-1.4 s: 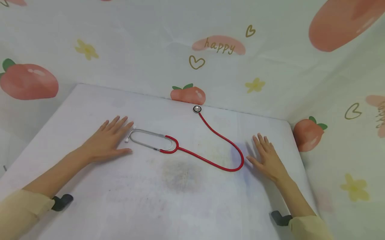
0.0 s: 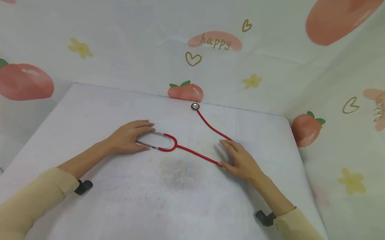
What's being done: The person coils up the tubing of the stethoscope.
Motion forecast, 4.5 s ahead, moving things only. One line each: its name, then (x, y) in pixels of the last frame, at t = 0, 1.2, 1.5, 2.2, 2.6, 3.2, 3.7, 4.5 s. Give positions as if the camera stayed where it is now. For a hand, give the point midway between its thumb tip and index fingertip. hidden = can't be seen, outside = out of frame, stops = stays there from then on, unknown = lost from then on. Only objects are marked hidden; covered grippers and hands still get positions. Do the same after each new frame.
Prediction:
red stethoscope: (178, 147) (179, 143) (181, 143) (187, 145) (196, 153) (201, 154) (206, 155) (206, 160)
left hand: (148, 140) (148, 139) (149, 140) (155, 141) (163, 146) (170, 149) (178, 148) (182, 149)
right hand: (218, 154) (214, 160) (216, 156) (217, 142) (214, 134) (204, 128) (197, 128) (188, 133)

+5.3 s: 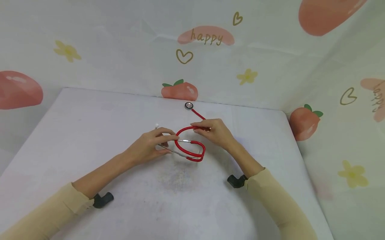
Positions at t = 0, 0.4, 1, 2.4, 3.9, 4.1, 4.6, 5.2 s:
red stethoscope: (197, 155) (196, 145) (188, 124) (183, 120) (177, 122) (177, 124) (178, 127) (183, 138)
left hand: (172, 148) (169, 141) (160, 130) (157, 126) (154, 127) (154, 128) (155, 130) (161, 139)
right hand: (191, 129) (200, 123) (205, 121) (204, 142) (196, 147) (194, 146) (195, 136) (196, 124)

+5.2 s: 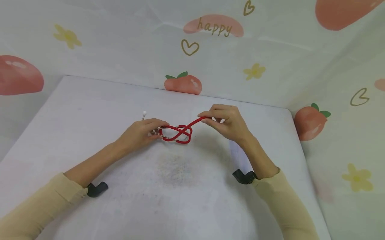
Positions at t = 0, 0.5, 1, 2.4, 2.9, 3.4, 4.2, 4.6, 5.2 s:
red stethoscope: (186, 133) (190, 139) (194, 142) (195, 138) (191, 127) (189, 119) (181, 106) (180, 105) (174, 93)
left hand: (162, 134) (167, 138) (172, 142) (173, 137) (167, 129) (165, 123) (158, 114) (157, 114) (154, 107)
right hand: (199, 120) (199, 110) (193, 104) (184, 111) (185, 118) (190, 126) (196, 130) (197, 133) (198, 136)

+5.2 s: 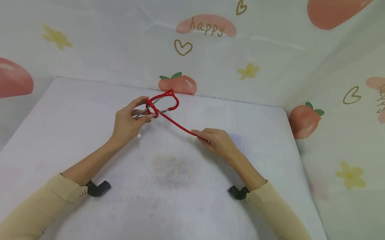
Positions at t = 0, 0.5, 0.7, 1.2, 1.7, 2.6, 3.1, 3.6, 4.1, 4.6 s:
red stethoscope: (168, 94) (168, 94) (163, 90) (174, 105) (177, 110) (183, 123) (187, 129) (190, 138) stops
left hand: (147, 108) (149, 106) (145, 103) (155, 114) (160, 117) (165, 127) (169, 133) (174, 140) stops
right hand: (193, 137) (196, 135) (197, 136) (196, 135) (192, 137) (190, 129) (191, 120) (193, 113) (190, 114) (186, 119)

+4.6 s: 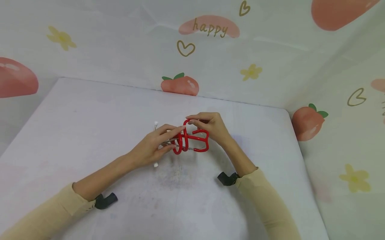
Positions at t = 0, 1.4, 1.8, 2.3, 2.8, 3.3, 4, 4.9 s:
red stethoscope: (193, 137) (179, 114) (173, 109) (175, 111) (178, 114) (181, 115) stops
left hand: (178, 140) (164, 122) (159, 117) (162, 119) (164, 120) (168, 122) stops
right hand: (188, 120) (186, 133) (184, 135) (184, 137) (189, 134) (191, 131) (197, 121) (196, 118)

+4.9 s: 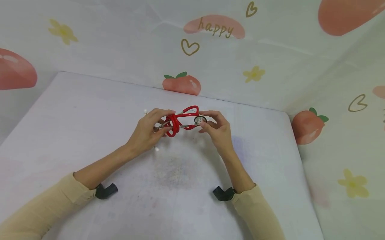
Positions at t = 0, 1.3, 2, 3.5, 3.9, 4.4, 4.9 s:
right hand: (198, 119) (194, 117) (192, 118) (192, 114) (193, 113) (193, 113) (198, 114)

